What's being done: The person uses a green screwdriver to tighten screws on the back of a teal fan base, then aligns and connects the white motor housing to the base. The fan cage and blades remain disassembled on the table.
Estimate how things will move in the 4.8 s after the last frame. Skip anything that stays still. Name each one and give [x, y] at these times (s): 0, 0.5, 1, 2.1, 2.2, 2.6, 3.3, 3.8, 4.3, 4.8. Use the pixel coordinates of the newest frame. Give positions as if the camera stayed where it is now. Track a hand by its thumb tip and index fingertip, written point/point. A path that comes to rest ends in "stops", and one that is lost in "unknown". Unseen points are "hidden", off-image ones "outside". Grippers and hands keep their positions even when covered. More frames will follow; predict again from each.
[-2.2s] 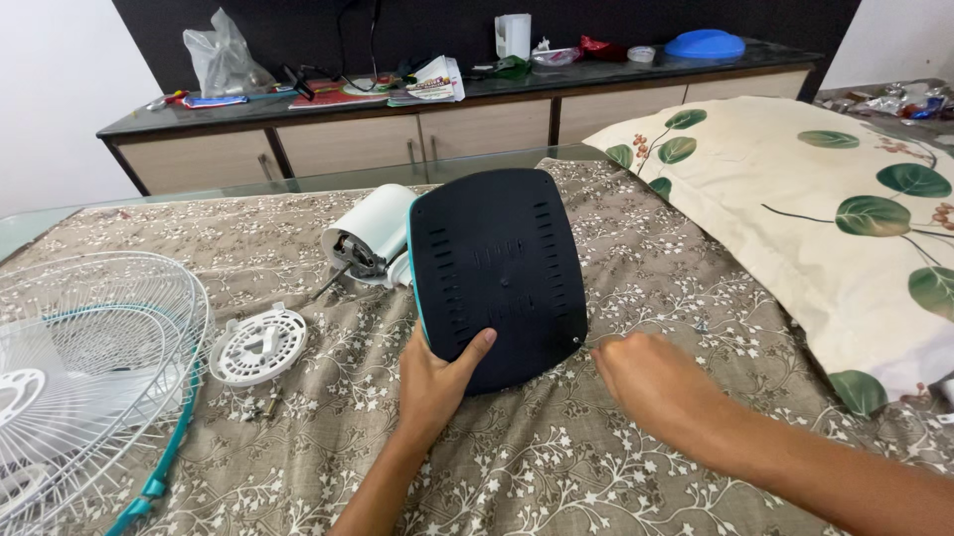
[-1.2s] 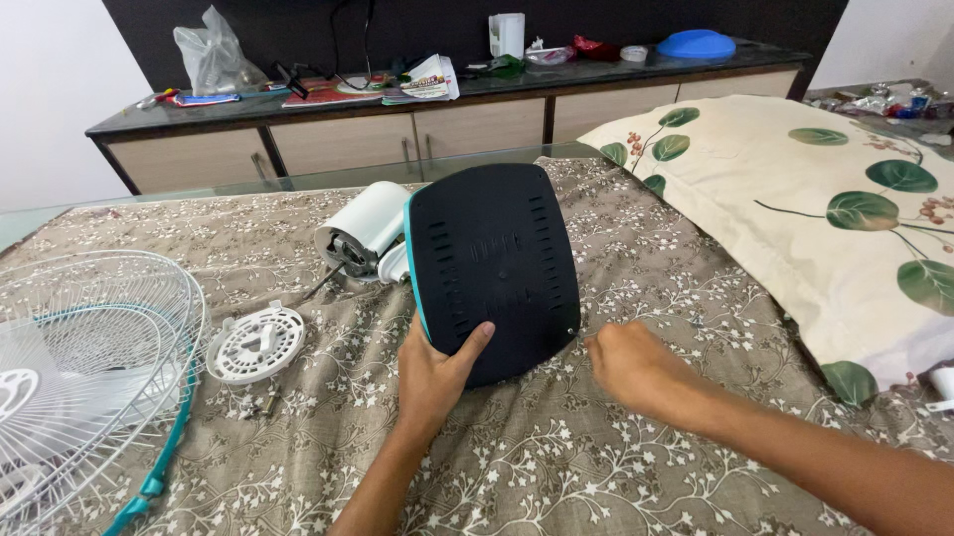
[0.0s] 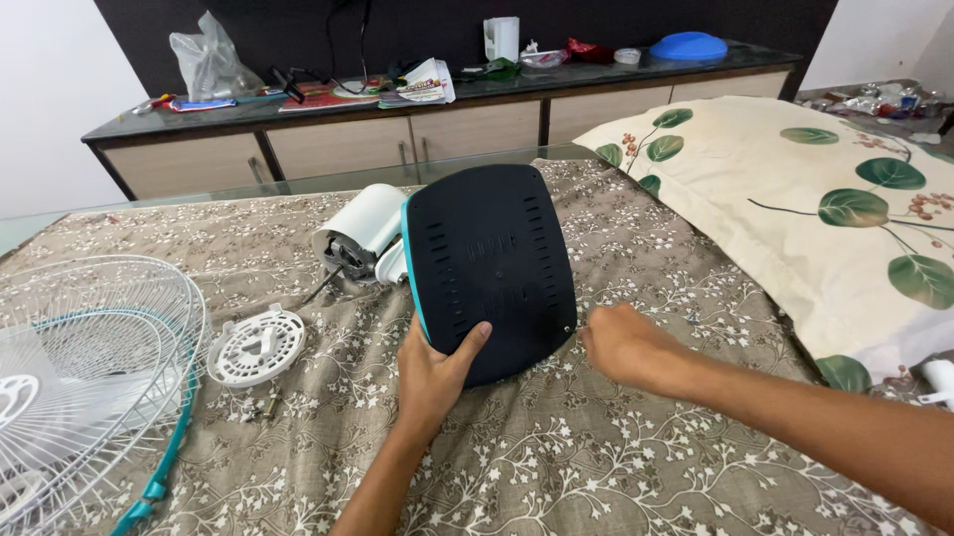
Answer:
green screwdriver: [581, 331] [582, 333] [646, 378] [730, 311] [731, 312] [732, 317] [728, 328] stops
left hand: [488, 326]/[459, 305] [486, 325]/[457, 306] [484, 329]/[453, 310] [475, 324]/[438, 306] [468, 318]/[432, 300] [433, 314]/[424, 311] [444, 322]/[441, 321] [442, 319]/[442, 343] [444, 320]/[444, 347] [443, 322]/[448, 352]
right hand: [585, 333]/[601, 347] [579, 333]/[599, 351] [661, 387]/[639, 358] [719, 309]/[701, 300] [715, 309]/[694, 299] [703, 315]/[701, 307] [471, 381]/[475, 368] [473, 390]/[474, 377] stops

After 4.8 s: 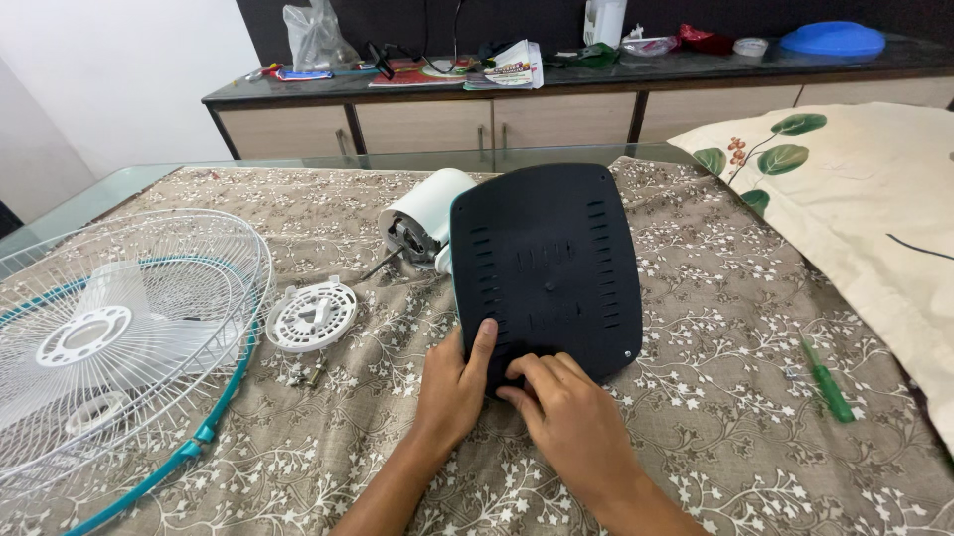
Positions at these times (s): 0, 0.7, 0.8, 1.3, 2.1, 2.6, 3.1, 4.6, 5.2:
green screwdriver: [827, 386] [827, 386] [827, 386] [831, 363] [516, 395] [534, 408] [531, 405] [545, 437] [535, 430]
left hand: [489, 322]/[490, 352] [488, 322]/[487, 335] [492, 319]/[490, 332] [488, 321]/[490, 328] [489, 317]/[490, 334] [491, 317]/[492, 331] [491, 316]/[496, 344] [488, 315]/[492, 337] [490, 317]/[495, 336]
right hand: [503, 395]/[515, 382] [605, 338]/[618, 341] [680, 351]/[691, 350] [836, 385]/[851, 378] [532, 410]/[536, 390] [539, 421]/[544, 401] [536, 421]/[539, 394] [531, 447]/[521, 414] [520, 438]/[530, 408]

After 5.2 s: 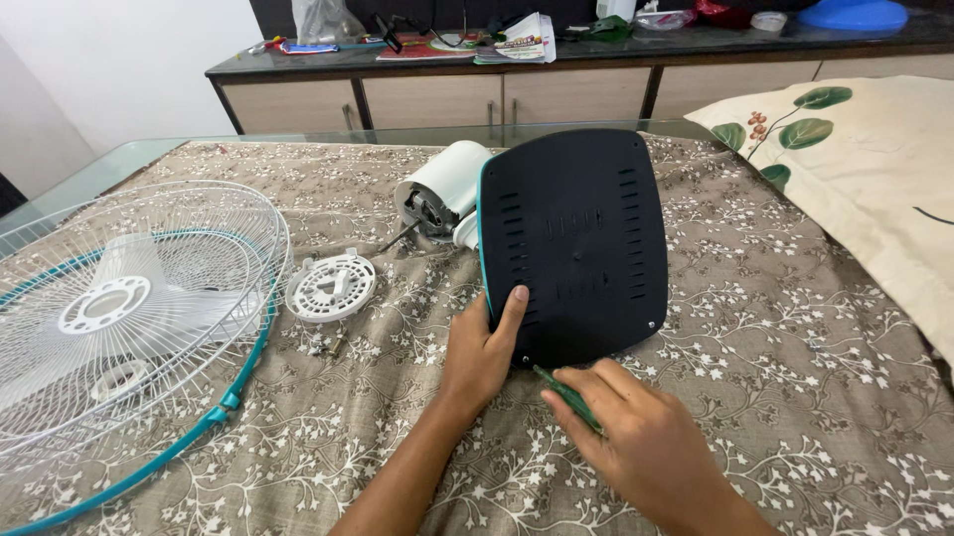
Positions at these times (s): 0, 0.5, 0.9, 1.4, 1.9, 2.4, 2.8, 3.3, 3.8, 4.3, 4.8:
green screwdriver: [569, 399] [562, 408] [571, 392] [574, 390] [569, 392] [550, 401] [549, 412] [542, 380] [529, 374] [523, 370] [516, 364]
small silver screw: [525, 359] [525, 360] [525, 359] [524, 360] [524, 360] [524, 361] [523, 360] [523, 362] [511, 360] stops
left hand: [519, 289]/[521, 309] [519, 288]/[518, 314] [519, 289]/[519, 316] [521, 288]/[518, 315] [519, 289]/[519, 321] [517, 289]/[513, 315] [516, 290]/[514, 327] [515, 291]/[512, 304] [508, 289]/[508, 297] [508, 289]/[506, 315] [508, 291]/[509, 323]
right hand: [553, 407]/[562, 378] [552, 418]/[566, 403] [559, 406]/[574, 385] [568, 403]/[575, 379] [564, 409]/[564, 383] [547, 423]/[557, 394] [533, 418]/[573, 423] [566, 410]/[567, 380] [537, 384]/[565, 408] [575, 419]/[538, 371] [516, 369]/[542, 380]

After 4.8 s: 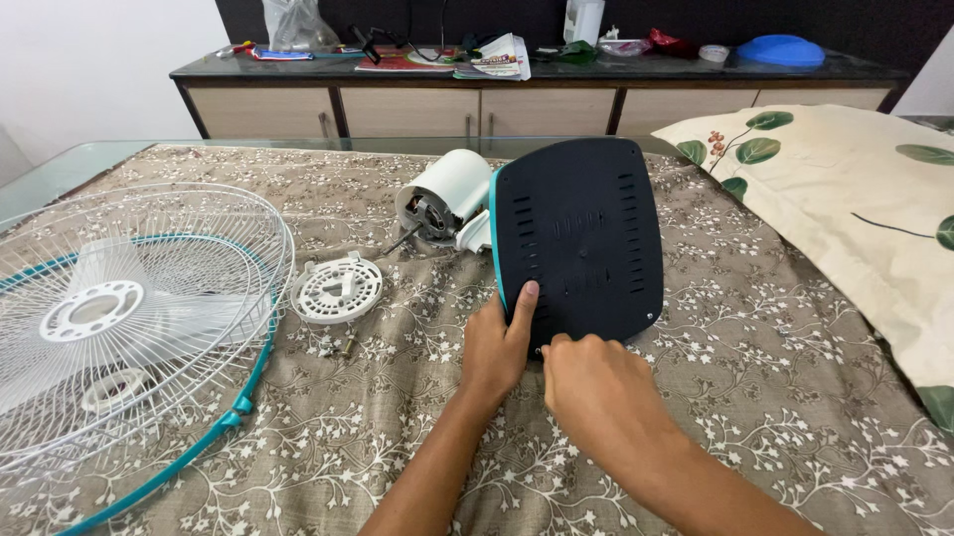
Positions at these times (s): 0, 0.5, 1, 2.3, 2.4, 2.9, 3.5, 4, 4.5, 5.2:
right hand: [546, 357]/[568, 367] [601, 389]/[579, 377] [554, 365]/[575, 394] [562, 394]/[557, 384] [560, 371]/[565, 374] [582, 392]/[567, 368] [556, 367]/[564, 370] [555, 367]/[561, 380] [566, 382]/[562, 373] [552, 357]/[559, 381]

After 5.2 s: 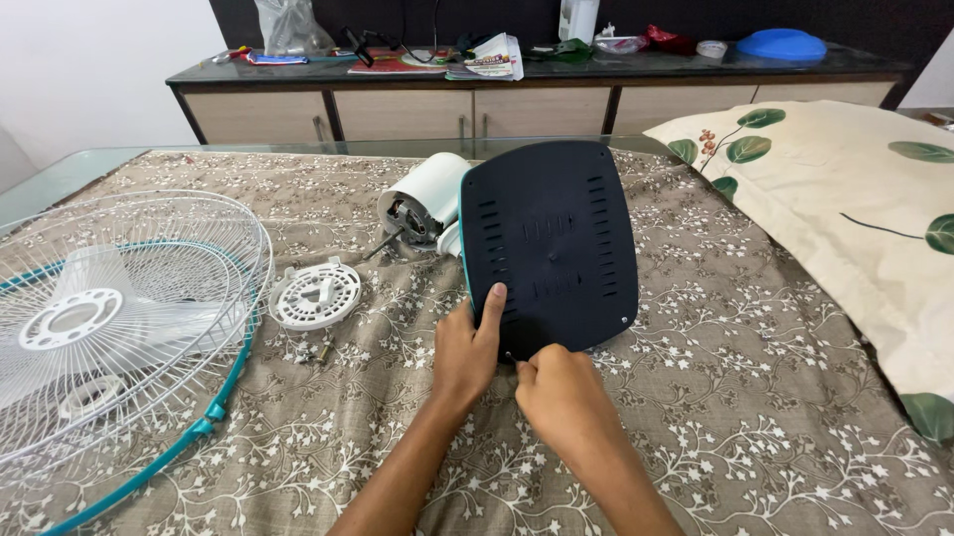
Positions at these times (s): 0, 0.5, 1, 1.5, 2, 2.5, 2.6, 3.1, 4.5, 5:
green screwdriver: [517, 362] [517, 365] [530, 377] [528, 377] [521, 369] [515, 363] [515, 364] [521, 365] [513, 366] [605, 355]
right hand: [522, 362]/[531, 387] [527, 370]/[516, 405] [534, 382]/[540, 379] [526, 381]/[530, 367] [518, 395]/[527, 396] [524, 374]/[532, 384] [528, 370]/[528, 394] [533, 376]/[531, 381] [518, 368]/[514, 377] [595, 355]/[600, 348]

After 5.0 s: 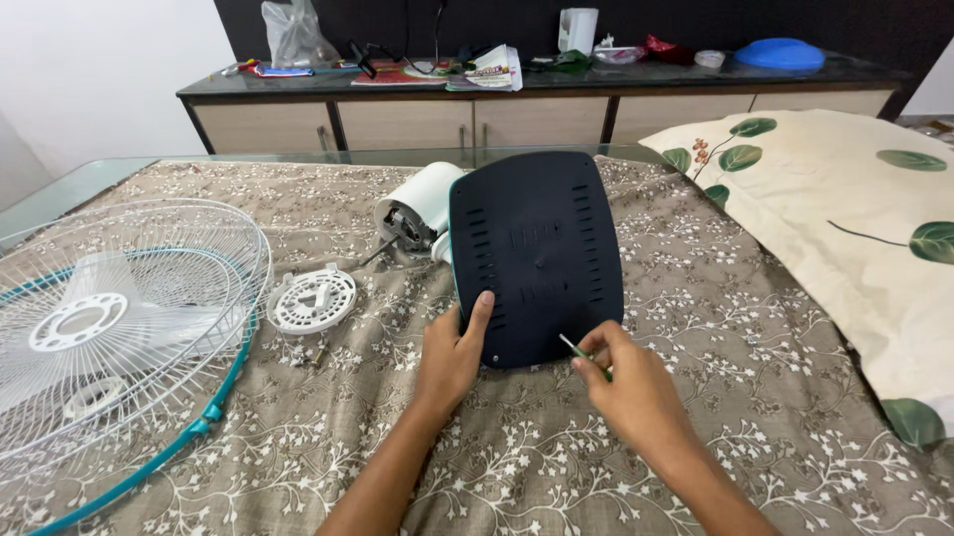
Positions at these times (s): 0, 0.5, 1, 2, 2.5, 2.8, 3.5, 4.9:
black and teal fan base with white motor housing: [537, 259] [532, 256] [530, 257] [536, 258] [557, 306] [561, 300] [583, 298] [579, 294]
green screwdriver: [586, 357] [657, 330] [786, 302] [785, 309] [729, 304] [700, 323] [701, 164] [684, 176]
small silver screw: hidden hidden hidden [754, 308] [699, 282] [670, 291] [657, 169] [646, 171]
left hand: [487, 293]/[485, 324] [482, 289]/[478, 281] [481, 293]/[483, 301] [485, 294]/[487, 304] [492, 347]/[503, 333] [482, 301]/[485, 287] [634, 187]/[621, 173] [612, 186]/[609, 167]
right hand: [576, 357]/[581, 351] [626, 330]/[637, 325] [765, 322]/[758, 311] [759, 324]/[753, 316] [693, 289]/[684, 280] [664, 308]/[658, 296] [645, 179]/[640, 183] [633, 197]/[639, 185]

